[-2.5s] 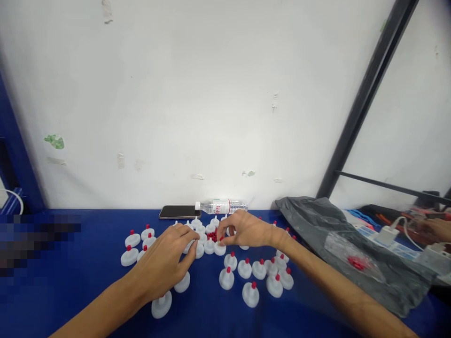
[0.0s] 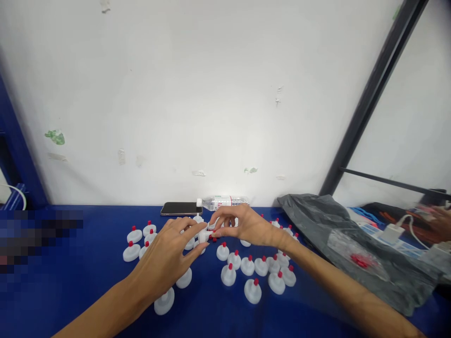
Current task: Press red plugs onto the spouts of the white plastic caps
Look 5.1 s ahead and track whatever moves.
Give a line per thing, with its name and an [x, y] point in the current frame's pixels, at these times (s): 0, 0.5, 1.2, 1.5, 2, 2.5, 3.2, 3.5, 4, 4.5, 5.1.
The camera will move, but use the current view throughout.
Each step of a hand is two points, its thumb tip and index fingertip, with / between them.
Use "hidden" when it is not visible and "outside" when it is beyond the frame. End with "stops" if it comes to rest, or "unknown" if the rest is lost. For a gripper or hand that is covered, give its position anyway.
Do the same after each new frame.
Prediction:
white plastic spout cap: [203, 236] [203, 228] [202, 234] [214, 230] [211, 243] [211, 248] stops
white plastic spout cap: [201, 247] [201, 247] [201, 247] [201, 247] [195, 253] [197, 258] [201, 260] [204, 251] [203, 248] [203, 237] [202, 236]
small red plug: [214, 231] [214, 228] [214, 224] [215, 222] [212, 237] [215, 243] stops
left hand: [202, 238]/[209, 228] [209, 230]/[207, 215] [211, 239]/[209, 222] [202, 233]/[208, 232] [200, 245]/[206, 249] [196, 260]/[203, 255] [196, 262]/[211, 249] [203, 251]/[213, 246] [205, 250]/[210, 239] [205, 241]/[209, 234] [209, 240]/[213, 229]
right hand: [214, 236]/[210, 227] [208, 239]/[205, 235] [206, 241]/[203, 239] [214, 226]/[212, 225] [212, 241]/[210, 239] [225, 238]/[222, 239] [227, 241]/[221, 243] [225, 240]/[221, 242] [224, 239]/[222, 241] [216, 234]/[211, 235] [210, 238]/[209, 232]

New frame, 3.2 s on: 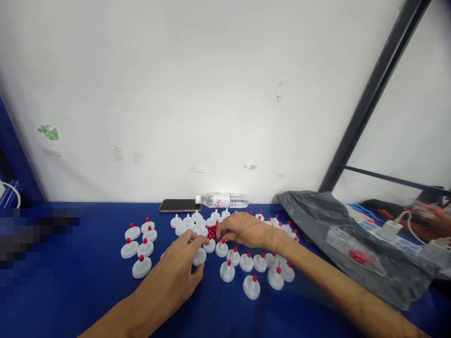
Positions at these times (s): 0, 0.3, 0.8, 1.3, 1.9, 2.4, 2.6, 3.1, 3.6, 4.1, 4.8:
white plastic spout cap: [199, 256] [202, 248] [201, 244] [201, 234] [199, 233] [200, 229] [197, 228] [192, 225] [200, 229] [202, 235] [200, 248]
small red plug: hidden hidden hidden [211, 232] [209, 231] hidden hidden hidden [199, 231] [200, 235] [200, 240]
left hand: [194, 259]/[209, 245] [201, 247]/[211, 243] [203, 247]/[208, 236] [203, 238]/[207, 231] [207, 237]/[211, 226] [212, 232]/[210, 218] [209, 230]/[204, 217] [200, 226]/[199, 215] [203, 232]/[206, 232] [203, 234]/[209, 238] [192, 231]/[200, 233]
right hand: [225, 238]/[219, 240] [223, 237]/[220, 239] [222, 236]/[221, 238] [214, 231]/[209, 232] [208, 235]/[207, 229] [208, 229]/[202, 233] [207, 233]/[197, 234] [208, 238]/[200, 238] [216, 250]/[208, 254] [215, 244]/[213, 241] unknown

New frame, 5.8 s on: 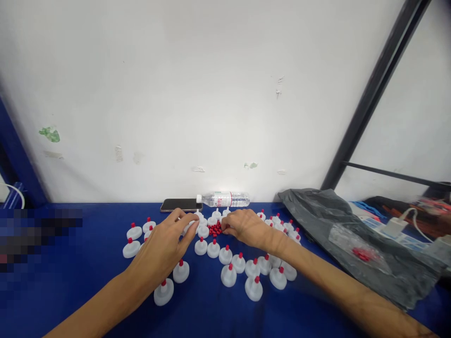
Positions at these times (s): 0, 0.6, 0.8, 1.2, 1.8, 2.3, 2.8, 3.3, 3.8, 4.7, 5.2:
white plastic spout cap: [190, 228] [192, 224] [197, 224] [200, 229] [202, 229] [196, 226] [184, 229] [192, 226] [195, 222] stops
left hand: [195, 222]/[199, 222] [203, 226]/[201, 217] [207, 226]/[201, 217] [210, 232]/[206, 221] [211, 231]/[212, 218] [206, 233]/[205, 219] [199, 227]/[197, 229] [200, 229]/[203, 220] [201, 223]/[197, 214] [204, 227]/[204, 214] [205, 222]/[204, 210]
right hand: [226, 231]/[225, 232] [224, 226]/[221, 225] [214, 219]/[210, 217] [208, 229]/[207, 225] [204, 239]/[200, 220] [219, 206]/[216, 204] [210, 238]/[197, 230] [216, 218]/[200, 216] [217, 223]/[214, 222] [211, 223]/[208, 224] [212, 220]/[207, 219]

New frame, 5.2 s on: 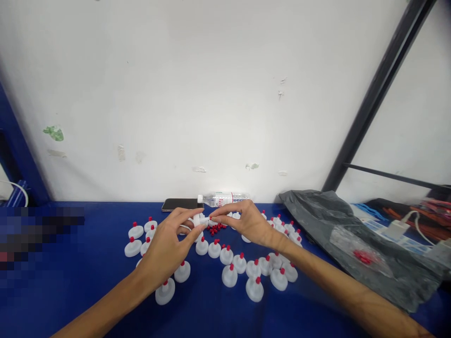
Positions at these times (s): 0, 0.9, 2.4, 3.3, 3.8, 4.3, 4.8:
white plastic spout cap: [199, 222] [201, 221] [197, 234] stops
white plastic spout cap: hidden hidden [245, 223] [245, 222] [210, 230] [207, 224] [197, 221]
left hand: [207, 222]/[205, 209] [207, 229]/[202, 210] [202, 217]/[183, 194] unknown
right hand: [213, 219]/[208, 219] [210, 239]/[195, 233] [264, 223]/[260, 220] [245, 217]/[248, 215] [215, 221]/[218, 227] [219, 223]/[218, 230] [228, 248]/[223, 247]

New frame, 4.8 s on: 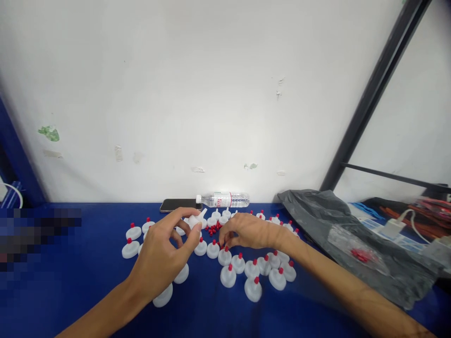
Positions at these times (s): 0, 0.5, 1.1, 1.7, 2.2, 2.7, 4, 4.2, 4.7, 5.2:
white plastic spout cap: [195, 222] [187, 215] [199, 223] [203, 220] [227, 193] [237, 193] hidden hidden hidden hidden
white plastic spout cap: [234, 224] [234, 224] [234, 224] [234, 224] [234, 224] [234, 224] [234, 222] [212, 222] [198, 221] [199, 223]
left hand: [201, 224]/[199, 216] [194, 216]/[191, 209] [198, 230]/[201, 217] [203, 227]/[203, 207] [177, 208]/[183, 205] [182, 216]/[189, 214] [189, 223]/[198, 219] [201, 235]/[205, 210] [194, 227]/[200, 210] [197, 229]/[203, 211]
right hand: [226, 248]/[221, 247] [225, 250]/[224, 248] [213, 222]/[214, 218] [214, 223]/[204, 206] [228, 199]/[220, 192] [235, 192]/[233, 188] [232, 219]/[232, 220] [219, 218]/[216, 218] [221, 245]/[215, 238] [219, 229]/[219, 229]

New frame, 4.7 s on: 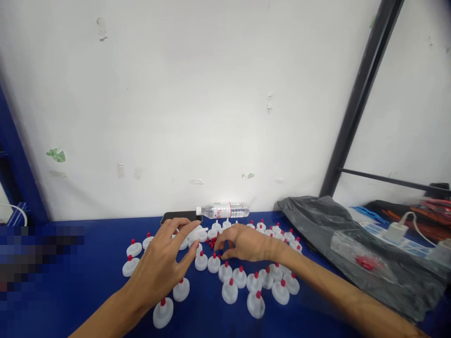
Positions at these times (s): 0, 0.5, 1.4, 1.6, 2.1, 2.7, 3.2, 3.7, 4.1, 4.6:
white plastic spout cap: [198, 235] [199, 236] [202, 233] [201, 237] [199, 242] [213, 231] [235, 232] [232, 234] hidden hidden
white plastic spout cap: hidden hidden hidden hidden hidden hidden hidden [176, 236] [173, 239] [169, 246]
left hand: [194, 241]/[200, 223] [197, 243]/[203, 224] [204, 240]/[203, 222] [210, 243]/[206, 224] [208, 247]/[206, 230] [202, 235]/[201, 221] [178, 233]/[184, 229] [171, 235]/[183, 227] [170, 237]/[176, 235] [167, 247]/[175, 234]
right hand: [222, 258]/[216, 251] [219, 241]/[219, 241] [212, 241]/[212, 234] [209, 244]/[207, 240] [206, 261]/[193, 250] [214, 229]/[213, 228] [232, 229]/[230, 228] [229, 226]/[228, 226] [224, 238]/[222, 237] [224, 234]/[225, 239]

